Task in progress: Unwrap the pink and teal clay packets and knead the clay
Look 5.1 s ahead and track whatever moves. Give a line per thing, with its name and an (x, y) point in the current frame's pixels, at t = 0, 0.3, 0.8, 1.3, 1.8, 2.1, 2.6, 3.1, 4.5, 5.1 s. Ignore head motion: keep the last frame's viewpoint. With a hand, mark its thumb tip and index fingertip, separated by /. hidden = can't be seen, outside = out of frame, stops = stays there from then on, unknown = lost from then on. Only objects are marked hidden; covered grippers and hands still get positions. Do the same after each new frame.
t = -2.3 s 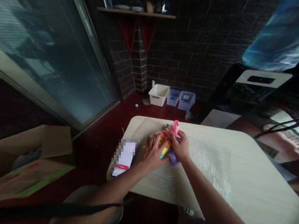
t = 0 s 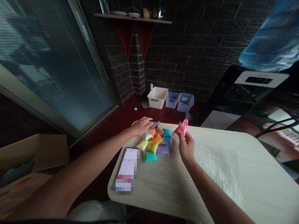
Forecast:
pink clay packet: (183, 128) (172, 148) (148, 168) (153, 162) (176, 154) (179, 153) (187, 156) (186, 157) (177, 161) (176, 159)
smartphone: (127, 170) (128, 171) (131, 168) (127, 174) (123, 177) (117, 175) (117, 180) (115, 181) (117, 183) (117, 183)
left hand: (152, 123)/(153, 121) (134, 159)/(127, 144) (131, 177)/(123, 154) (127, 184)/(118, 160) (124, 185)/(110, 164) (122, 181)/(103, 165) (123, 183)/(99, 171) (123, 184)/(97, 174) (182, 175)/(182, 178) (180, 170)/(177, 164)
right hand: (179, 130)/(176, 133) (170, 155)/(169, 160) (147, 179)/(148, 180) (151, 171)/(154, 175) (174, 162)/(173, 165) (176, 161)/(174, 163) (185, 165)/(182, 167) (185, 165)/(182, 169) (179, 175)/(178, 184) (182, 173)/(181, 172)

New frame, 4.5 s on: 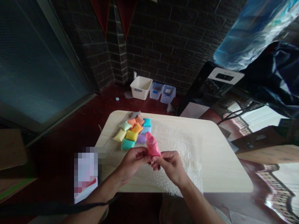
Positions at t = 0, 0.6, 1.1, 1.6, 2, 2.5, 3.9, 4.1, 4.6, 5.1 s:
pink clay packet: (152, 146) (151, 145) (149, 142) (150, 140) (150, 139) (149, 141) (149, 145) stops
left hand: (155, 157)/(155, 160) (154, 154)/(153, 149) (150, 154)/(148, 141) (150, 153)/(152, 147) (151, 149)/(150, 141) (152, 155)/(148, 142) (151, 158)/(151, 153) (152, 157)/(152, 151) (151, 161)/(146, 157) (148, 156)/(146, 154)
right hand: (152, 158)/(152, 165) (155, 156)/(155, 155) (152, 151)/(149, 156) (150, 154)/(157, 155) (151, 154)/(150, 152) (151, 153)/(153, 155) (148, 159)/(149, 160) (148, 155)/(147, 159) (146, 162)/(151, 163) (144, 157)/(148, 159)

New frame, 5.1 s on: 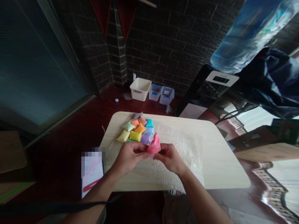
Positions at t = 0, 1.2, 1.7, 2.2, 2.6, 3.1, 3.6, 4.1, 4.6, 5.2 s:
pink clay packet: (154, 144) (149, 147) (147, 146) (148, 147) (143, 143) (150, 148) (150, 148) (149, 150) (151, 152) (152, 154)
left hand: (154, 155)/(152, 153) (152, 158)/(153, 154) (153, 151)/(149, 153) (150, 154)/(148, 153) (145, 146)/(143, 147) (146, 151)/(148, 143) (143, 150)/(148, 143) (143, 153)/(149, 148) (143, 154)/(153, 148) (147, 157)/(154, 149)
right hand: (150, 156)/(153, 158) (154, 156)/(149, 148) (153, 156)/(147, 146) (151, 156)/(150, 155) (155, 153)/(154, 155) (154, 152)/(152, 148) (153, 153)/(149, 149) (152, 155)/(148, 151) (153, 160)/(148, 154) (150, 166)/(145, 158)

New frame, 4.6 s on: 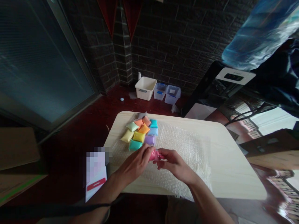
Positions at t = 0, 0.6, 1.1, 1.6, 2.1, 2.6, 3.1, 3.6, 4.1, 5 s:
pink clay packet: (155, 155) (156, 157) (156, 151) (156, 153) (157, 154) (152, 151) (159, 152) (155, 149) (156, 158) (157, 153)
left hand: (147, 156)/(157, 150) (151, 159)/(158, 152) (152, 151)/(150, 147) (148, 147)/(147, 148) (154, 153)/(149, 151) (147, 144)/(145, 148) (154, 154)/(151, 159) (145, 149)/(146, 154) (155, 163)/(158, 149) (157, 156)/(159, 155)
right hand: (157, 163)/(151, 156) (154, 170)/(149, 161) (162, 150)/(156, 154) (163, 153)/(156, 161) (162, 155)/(157, 163) (155, 155)/(153, 161) (165, 153)/(164, 162) (157, 152)/(157, 160) (156, 157)/(158, 168) (158, 155)/(157, 156)

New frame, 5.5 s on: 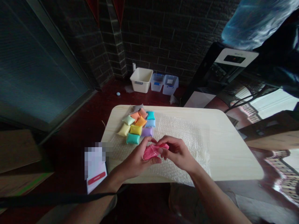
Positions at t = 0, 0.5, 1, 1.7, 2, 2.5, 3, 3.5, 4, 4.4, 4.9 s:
pink clay packet: (154, 151) (154, 155) (155, 146) (157, 146) (157, 148) (154, 140) (155, 140) (155, 140) (156, 144) (158, 143) (157, 140)
left hand: (163, 159)/(157, 144) (160, 161)/(162, 145) (154, 151)/(149, 155) (152, 148)/(152, 155) (153, 150)/(152, 156) (152, 146)/(151, 147) (146, 143)/(144, 150) (147, 142)/(147, 147) (148, 144)/(148, 149) (147, 145)/(148, 148) (150, 145)/(150, 138)
right hand: (158, 150)/(156, 148) (161, 162)/(153, 152) (161, 149)/(155, 145) (164, 141)/(161, 143) (162, 148)/(158, 146) (162, 140)/(158, 142) (162, 144)/(159, 141) (162, 141)/(158, 138) (162, 147)/(160, 149) (162, 146)/(158, 140) (163, 139)/(159, 138)

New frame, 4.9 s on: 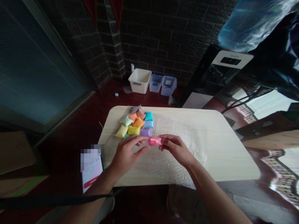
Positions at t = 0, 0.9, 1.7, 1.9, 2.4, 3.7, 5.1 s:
left hand: (147, 146)/(148, 139) (145, 140)/(147, 145) (149, 144)/(147, 148) (147, 141)/(148, 151) (144, 139)/(141, 149) (147, 142)/(144, 149) (144, 139)/(147, 142)
right hand: (161, 140)/(157, 139) (157, 147)/(154, 141) (159, 144)/(155, 146) (160, 141)/(161, 152) (157, 145)/(153, 148) (157, 151)/(152, 143) (155, 154)/(152, 148)

